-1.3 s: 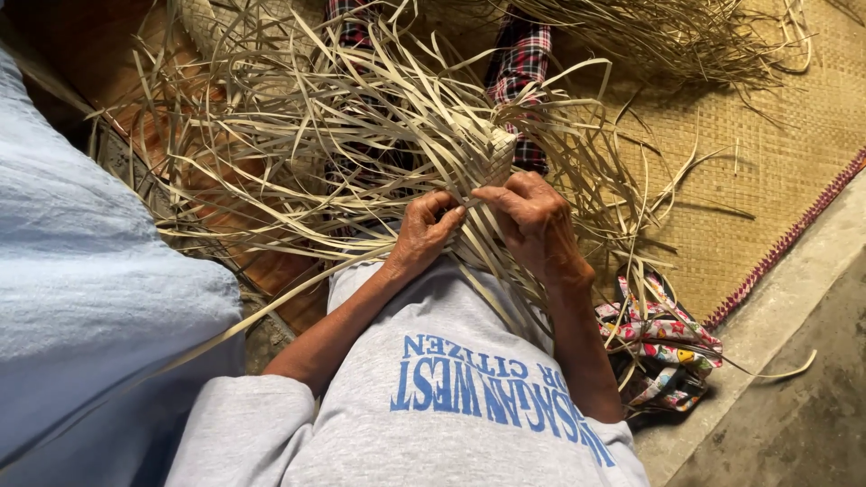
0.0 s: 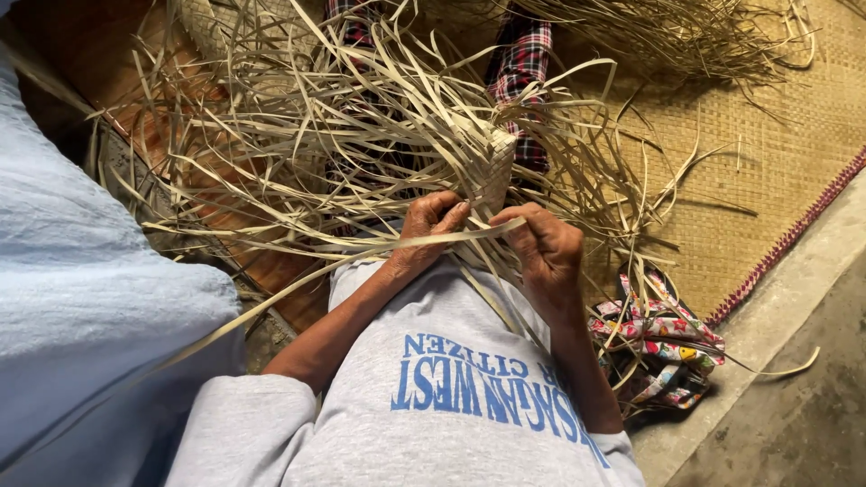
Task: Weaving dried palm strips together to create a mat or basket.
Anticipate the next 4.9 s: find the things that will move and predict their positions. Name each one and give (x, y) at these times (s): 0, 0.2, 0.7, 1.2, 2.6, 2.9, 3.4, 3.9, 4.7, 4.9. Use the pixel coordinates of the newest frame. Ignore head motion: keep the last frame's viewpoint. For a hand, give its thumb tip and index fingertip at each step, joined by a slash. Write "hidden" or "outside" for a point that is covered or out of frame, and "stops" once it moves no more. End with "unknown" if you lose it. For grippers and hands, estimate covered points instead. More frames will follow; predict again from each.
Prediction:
left hand: (468, 205)/(470, 217) (472, 207)/(471, 216) (465, 207)/(468, 211) (466, 204)/(470, 209) (472, 198)/(475, 205) (472, 199)/(476, 202) (478, 201)/(471, 211) (479, 198)/(465, 213) (474, 194)/(470, 209) (486, 192)/(472, 213)
right hand: (508, 219)/(489, 230) (493, 211)/(487, 219) (478, 236)/(479, 242) (461, 201)/(449, 200) (511, 202)/(514, 197) (490, 221)/(495, 229) (479, 219)/(478, 217) (483, 189)/(490, 191) (495, 205)/(496, 216) (510, 206)/(509, 205)

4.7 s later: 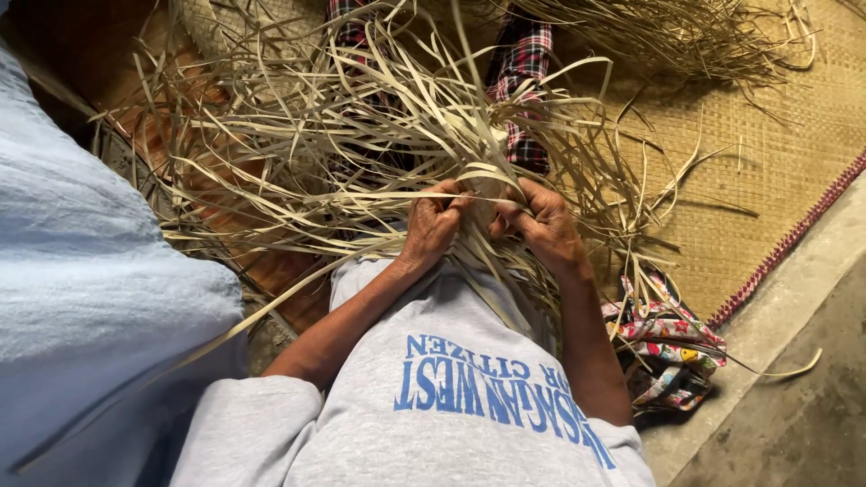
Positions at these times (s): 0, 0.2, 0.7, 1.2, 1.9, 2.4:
left hand: (474, 194)/(470, 209) (486, 192)/(472, 213) (472, 196)/(473, 203) (479, 191)/(466, 201) (500, 171)/(478, 141) (337, 8)/(335, 1)
right hand: (495, 205)/(496, 215) (510, 206)/(509, 205) (660, 229)/(706, 224) (461, 241)/(503, 181) (465, 253)/(495, 204) (522, 261)/(510, 230)

